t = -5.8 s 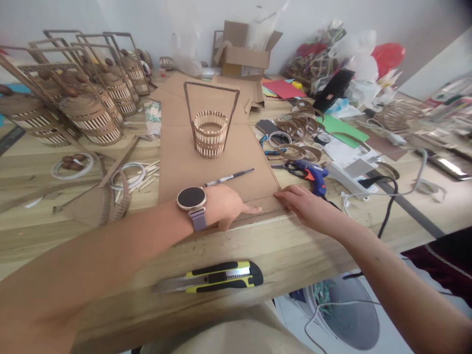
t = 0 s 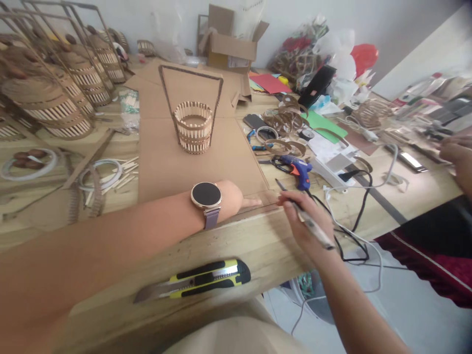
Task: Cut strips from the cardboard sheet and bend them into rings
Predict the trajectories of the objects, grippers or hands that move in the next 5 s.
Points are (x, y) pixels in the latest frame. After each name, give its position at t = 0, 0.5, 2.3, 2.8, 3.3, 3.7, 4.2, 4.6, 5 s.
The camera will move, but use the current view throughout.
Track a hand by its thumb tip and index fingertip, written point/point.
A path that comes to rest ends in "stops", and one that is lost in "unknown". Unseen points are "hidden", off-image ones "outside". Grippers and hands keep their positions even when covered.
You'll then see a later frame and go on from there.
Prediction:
black and clear pen: (304, 215) (280, 210) (303, 217) (205, 243) (254, 223) (241, 214) (219, 221) stops
long flat cardboard strip: (247, 206) (208, 214) hidden (223, 209) (207, 215) (205, 216) (194, 218) stops
right hand: (288, 202)/(282, 196) (268, 204)/(262, 195) (267, 211)/(265, 213) (184, 241)/(177, 244) (229, 221)/(228, 224) (233, 215)/(227, 208) (211, 218)/(204, 217) stops

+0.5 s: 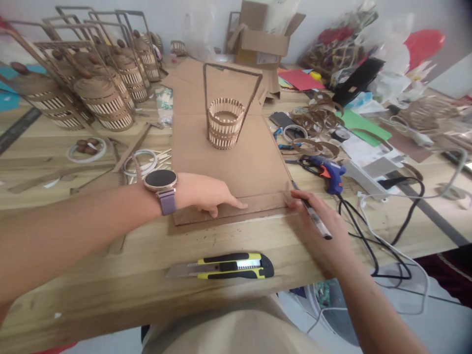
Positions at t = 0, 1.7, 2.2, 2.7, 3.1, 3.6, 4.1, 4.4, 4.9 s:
black and clear pen: (311, 210) (342, 219) (236, 232) (285, 220) (269, 210) (245, 215) (244, 215) (244, 215) (219, 226)
long flat cardboard strip: (232, 207) hidden (248, 205) (232, 208) (230, 209) (220, 210) (218, 210) (219, 210) (224, 208)
right hand: (297, 204)/(289, 194) (297, 210)/(294, 213) (214, 228)/(208, 231) (256, 216)/(255, 218) (259, 211)/(252, 203) (237, 211)/(229, 210) (236, 212)/(228, 210) (235, 212)/(227, 208) (192, 230)/(183, 231)

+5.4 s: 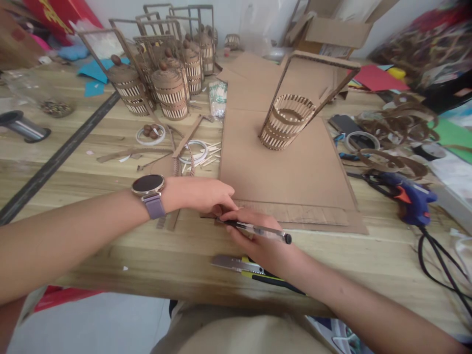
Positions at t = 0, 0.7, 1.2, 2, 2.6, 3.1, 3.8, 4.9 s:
black and clear pen: (255, 229) (335, 233) (257, 232) (408, 226) (295, 187) (295, 187) (295, 152) (265, 150)
yellow and black utility knife: (262, 273) (262, 273) (262, 273) (262, 273) (262, 273) (279, 273) (307, 268) hidden
long flat cardboard strip: (277, 212) (266, 210) (270, 211) (275, 210) (289, 199) (304, 180) stops
left hand: (220, 210)/(225, 223) (215, 205)/(240, 215) (221, 211)/(235, 221) (220, 210)/(239, 216) (244, 198)/(242, 197) (266, 221)/(258, 217) (280, 165)/(289, 161) (229, 221)/(231, 201)
right hand: (230, 227)/(218, 225) (290, 224)/(284, 224) (232, 228)/(218, 226) (353, 230)/(365, 245) (293, 211)/(294, 207) (288, 285)/(287, 272) (324, 300)/(295, 271) unknown

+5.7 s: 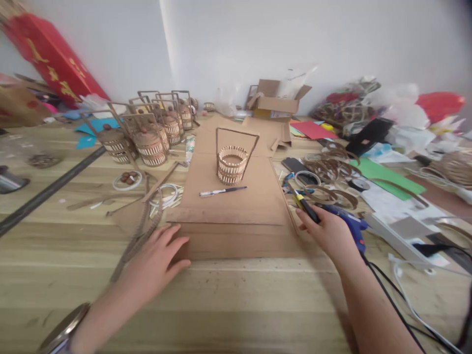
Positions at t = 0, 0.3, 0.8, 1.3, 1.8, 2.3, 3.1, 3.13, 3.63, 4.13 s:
yellow and black utility knife: (305, 206) (288, 229) (277, 242) (272, 245) (260, 238) (239, 249) (283, 234) (284, 235) (290, 238) (303, 239)
left hand: (185, 257)/(186, 240) (196, 263)/(196, 241) (194, 263)/(195, 244) (195, 259)/(196, 243) (224, 217)/(226, 203) (234, 229)/(232, 207) (232, 228)/(232, 209) stops
right hand: (293, 211)/(295, 217) (279, 214)/(276, 218) (269, 239)/(258, 229) (266, 240)/(255, 228) (245, 244)/(252, 249) (237, 252)/(238, 249) (250, 249)/(238, 253) (250, 249)/(237, 252) (251, 246)/(237, 251) (261, 250)/(249, 253)

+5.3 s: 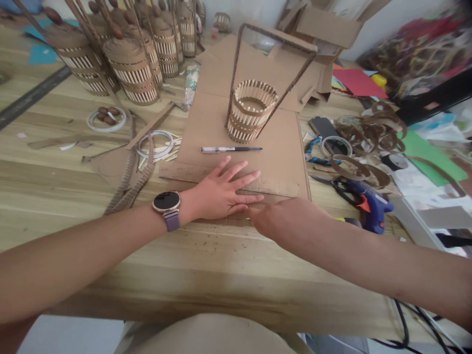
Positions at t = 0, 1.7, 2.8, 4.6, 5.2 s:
yellow and black utility knife: (338, 219) (364, 220) (381, 220) hidden (423, 243)
left hand: (245, 207)/(262, 199) (255, 210)/(271, 207) (263, 231)/(279, 215) (261, 238)/(275, 227) (258, 234)/(276, 227)
right hand: (267, 222)/(256, 219) (293, 221)/(276, 219) (297, 222)/(290, 222) unknown

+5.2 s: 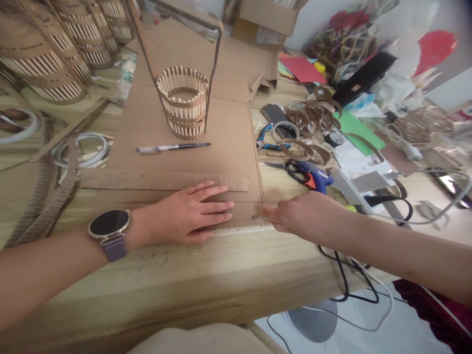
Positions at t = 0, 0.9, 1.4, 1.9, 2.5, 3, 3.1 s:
yellow and black utility knife: (348, 208) (282, 218) (248, 214) (214, 219) (317, 208) hidden hidden
left hand: (213, 231)/(231, 220) (211, 229)/(231, 219) (205, 203)/(225, 187) (202, 186)/(212, 174) (207, 192)/(212, 177) stops
right hand: (277, 216)/(264, 212) (287, 221)/(287, 221) (253, 215)/(258, 215) (218, 218)/(222, 218) (254, 218)/(243, 217) (281, 219)/(274, 215) (281, 220)/(276, 216)

